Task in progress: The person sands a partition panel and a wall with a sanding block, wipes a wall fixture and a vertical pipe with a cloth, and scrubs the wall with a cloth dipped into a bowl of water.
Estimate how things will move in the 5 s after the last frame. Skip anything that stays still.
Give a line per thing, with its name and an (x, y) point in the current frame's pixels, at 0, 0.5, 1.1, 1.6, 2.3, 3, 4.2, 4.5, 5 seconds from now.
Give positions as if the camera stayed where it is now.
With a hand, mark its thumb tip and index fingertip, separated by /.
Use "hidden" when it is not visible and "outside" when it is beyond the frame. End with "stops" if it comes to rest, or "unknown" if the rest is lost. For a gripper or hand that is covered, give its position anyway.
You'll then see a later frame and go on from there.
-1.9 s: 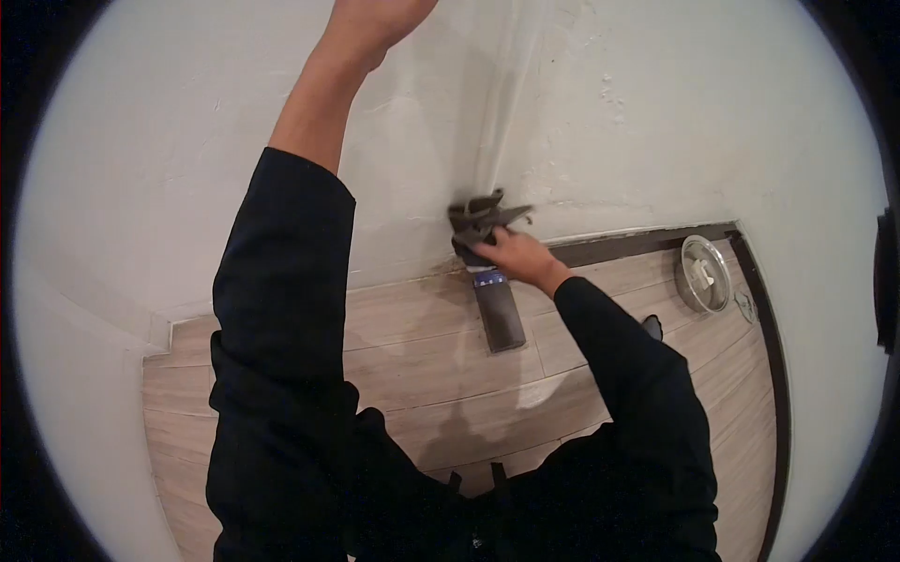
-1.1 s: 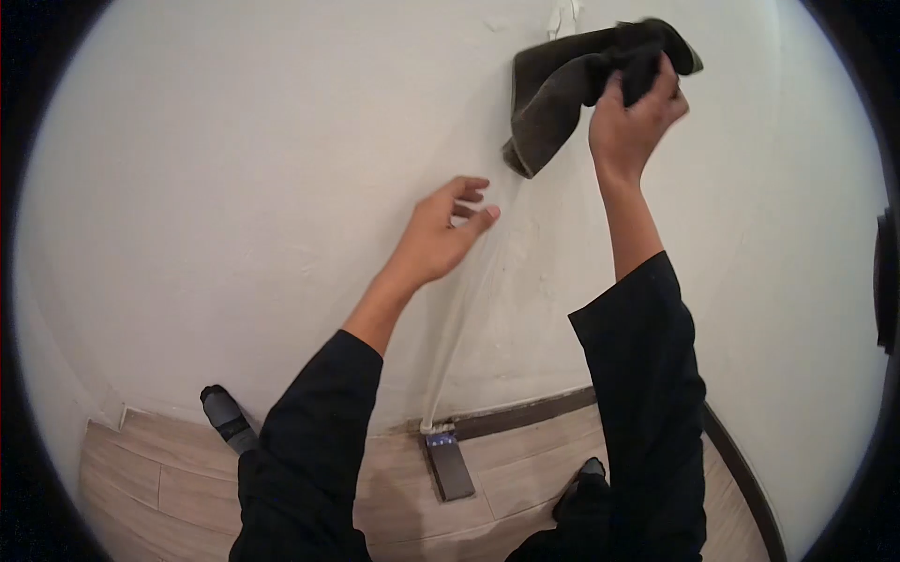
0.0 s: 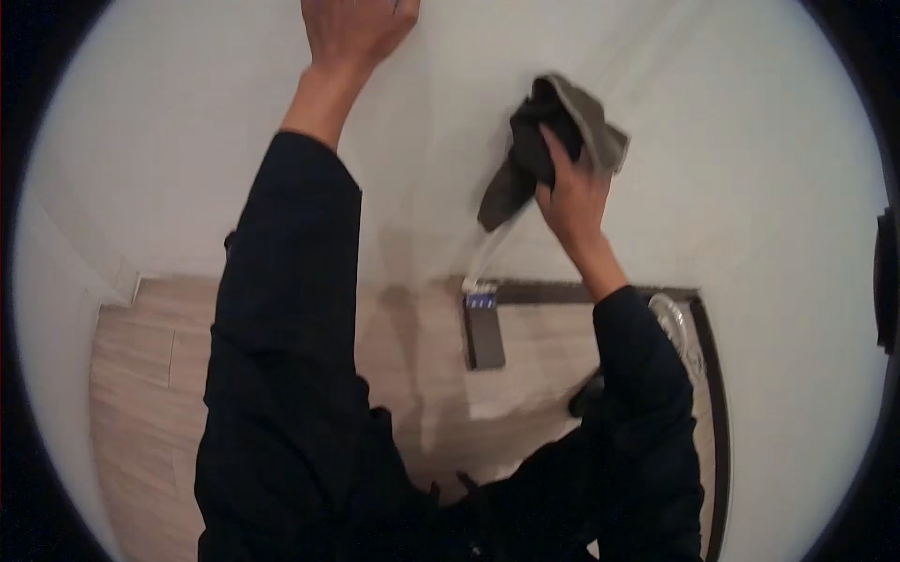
dark gray cloth: (551, 140) (477, 247) (747, 244) (684, 83) (592, 154) (541, 299) (607, 172) (621, 143) (608, 258)
left hand: outside (419, 31)/outside (189, 290)/(173, 262) (290, 504)/(269, 494) (305, 534)/(287, 524) (315, 488)/(302, 479) (591, 328)/(582, 290) (602, 334)/(594, 298) (597, 286)/(585, 247)
right hand: (544, 184)/(540, 128) (502, 276)/(500, 274) (762, 243)/(764, 248) (634, 75)/(679, 56) (618, 155)/(635, 122) (557, 290)/(542, 283) (597, 178)/(597, 162) (615, 145)/(623, 130) (648, 243)/(603, 247)

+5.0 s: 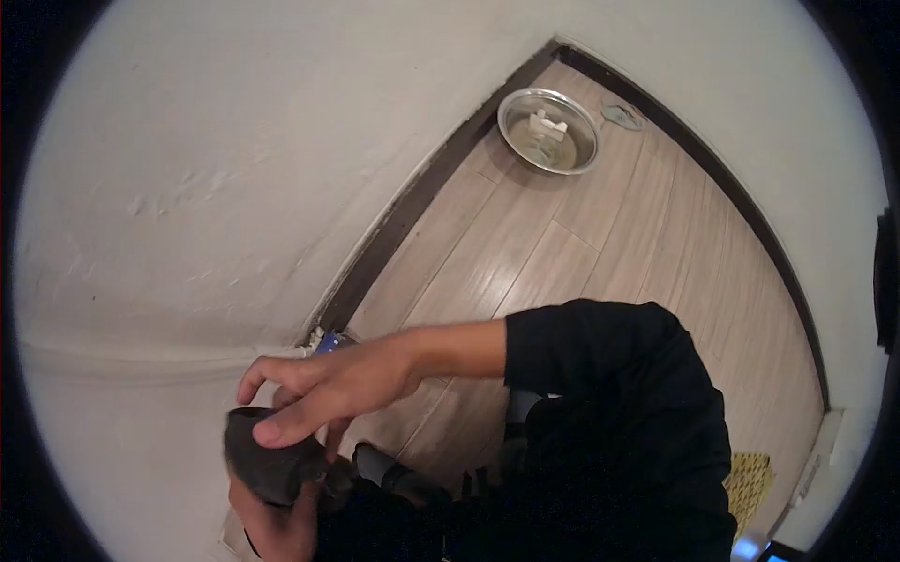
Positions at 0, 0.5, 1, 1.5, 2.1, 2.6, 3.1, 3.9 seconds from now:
dark gray cloth: (274, 452) (478, 343) (574, 263) (575, 261) (554, 274) (392, 384) (384, 344) (351, 334)
light green cloth: (620, 115) (620, 115) (620, 115) (618, 122) (613, 222) (136, 40) (134, 267) (102, 209)
left hand: (311, 468)/(260, 425) (485, 371)/(463, 332) (564, 278)/(565, 246) (565, 277)/(568, 244) (557, 285)/(548, 260) (383, 400)/(382, 357) (376, 362)/(373, 326) (350, 350)/(346, 313)
right hand: (260, 425)/(264, 419) (636, 137)/(632, 136) (616, 134)/(623, 128) (616, 124)/(622, 124) (617, 210)/(623, 204) unknown

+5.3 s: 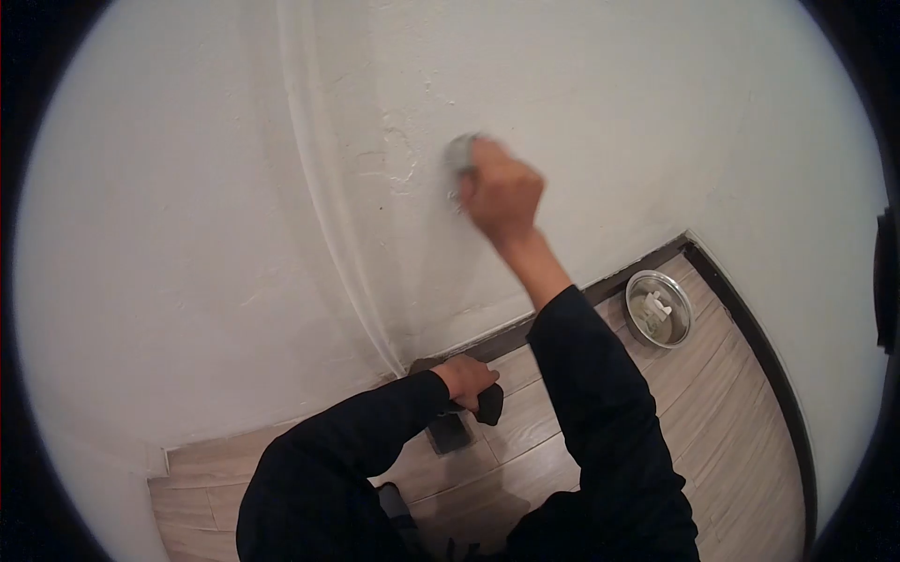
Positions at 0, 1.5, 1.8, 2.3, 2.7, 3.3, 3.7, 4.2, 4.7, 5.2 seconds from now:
dark gray cloth: (478, 400) (491, 430) (498, 435) (446, 504) (453, 494) (418, 479) (398, 469) (400, 469) (399, 466) (459, 490)
light green cloth: (463, 156) (499, 161) (517, 166) (547, 143) (555, 150) (539, 128) (378, 142) (382, 166) (397, 223) (502, 241)
left hand: (471, 408)/(483, 383) (485, 433)/(503, 412) (493, 444)/(516, 424) (454, 525)/(477, 493) (457, 511)/(487, 481) (447, 509)/(478, 476) (466, 514)/(487, 493) (449, 522)/(473, 498) (444, 515)/(476, 482) (442, 517)/(472, 475)
right hand: (470, 165)/(475, 159) (506, 170)/(513, 168) (526, 179)/(529, 170) (547, 158)/(553, 150) (546, 168)/(552, 162) (526, 139)/(545, 114) (358, 159)/(336, 134) (381, 186)/(341, 155) (387, 230)/(356, 219) (511, 258)/(501, 247)

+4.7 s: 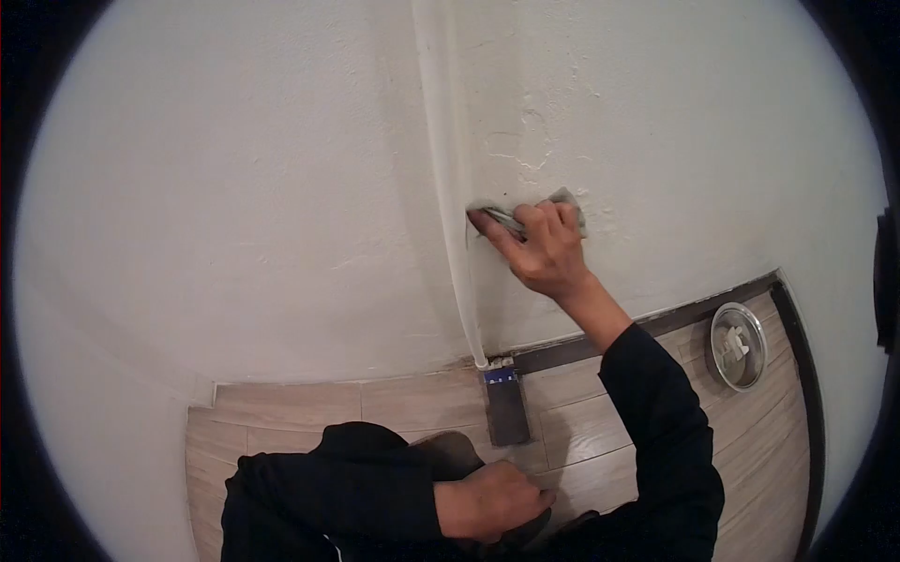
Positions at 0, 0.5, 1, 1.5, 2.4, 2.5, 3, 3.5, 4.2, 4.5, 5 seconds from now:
dark gray cloth: (464, 466) (518, 505) (536, 482) (543, 486) (532, 487) (531, 487) (526, 485) (522, 484) (520, 484) stops
light green cloth: (523, 218) (623, 255) (716, 365) (678, 369) (594, 437) (599, 435) (587, 428) (592, 418) (615, 406) stops
metal bowl of water: (737, 346) (737, 346) (734, 347) (705, 361) (609, 401) stops
left hand: (493, 523)/(535, 498) (493, 528)/(535, 493) (507, 502)/(537, 465) (509, 507)/(545, 463) (502, 504)/(534, 468) (502, 504)/(533, 469) (498, 500)/(529, 468) (496, 497)/(525, 468) (493, 493)/(522, 467) (488, 502)/(516, 470) (486, 504)/(513, 471)
right hand: (510, 223)/(479, 206) (628, 275)/(622, 263) (702, 375)/(705, 374) (664, 385)/(668, 382) (610, 443)/(596, 439) (612, 442)/(597, 436) (596, 431)/(589, 417) (594, 425)/(583, 417) (626, 403)/(614, 394) (623, 408)/(618, 398) (617, 411)/(607, 397)

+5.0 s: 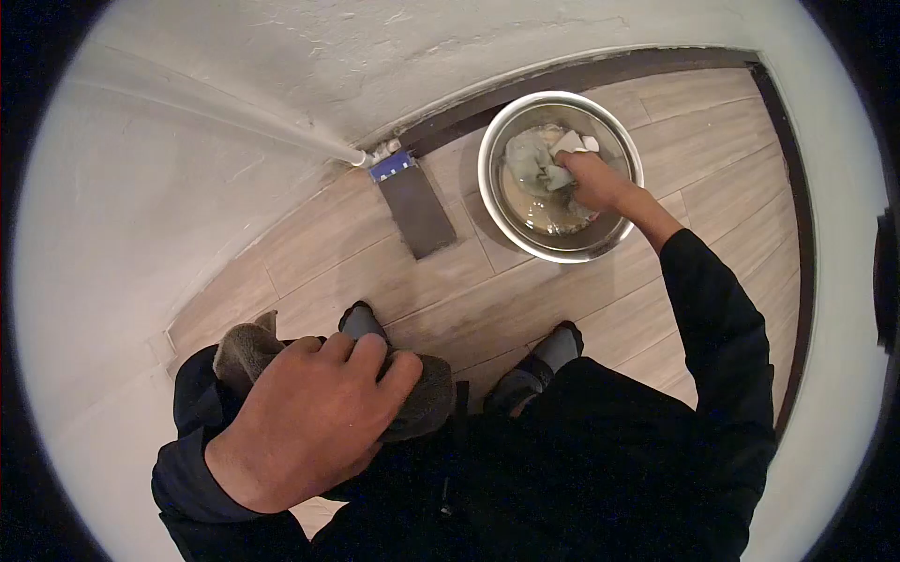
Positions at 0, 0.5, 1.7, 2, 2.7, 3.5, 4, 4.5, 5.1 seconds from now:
dark gray cloth: (408, 398) (410, 397) (409, 404) (398, 410) (373, 419) (327, 422) (336, 418) (329, 417) (348, 398)
light green cloth: (562, 180) (551, 180) (545, 159) (546, 171) (494, 28) hidden hidden hidden hidden
left hand: (364, 433)/(389, 369) (373, 410)/(393, 370) (365, 434)/(393, 376) (361, 426)/(381, 384) (355, 425)/(382, 376) (351, 462)/(367, 418) (353, 460)/(372, 411) (352, 463)/(372, 412) (355, 442)/(376, 396)
right hand: (574, 193)/(556, 172) (525, 184)/(562, 186) (531, 156)/(542, 151) (535, 147)/(547, 152) (515, 47)/(499, 3) unknown

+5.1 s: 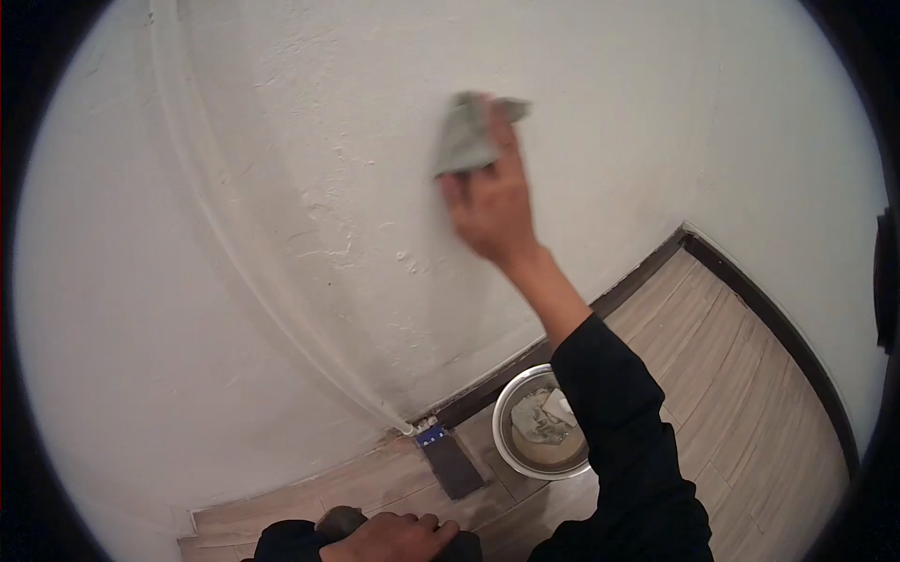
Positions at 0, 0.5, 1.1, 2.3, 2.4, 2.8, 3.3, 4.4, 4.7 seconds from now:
dark gray cloth: (422, 537) (437, 537) (378, 540) (400, 539) (402, 537) (410, 537) (416, 543) (401, 541) (397, 539)
light green cloth: (471, 133) (527, 98) (608, 109) outside outside (364, 146) (365, 182) (347, 266) (292, 153)
left hand: outside/(440, 532) outside/(463, 530) outside/(462, 545) outside outside outside outside outside outside/(485, 560)
right hand: (449, 171)/(458, 125) (514, 128)/(524, 101) (578, 111)/(589, 100) (372, 56)/outside (410, 19)/outside (374, 187)/(329, 142) (354, 222)/(312, 173) (330, 309)/(294, 285) (269, 228)/(236, 182)

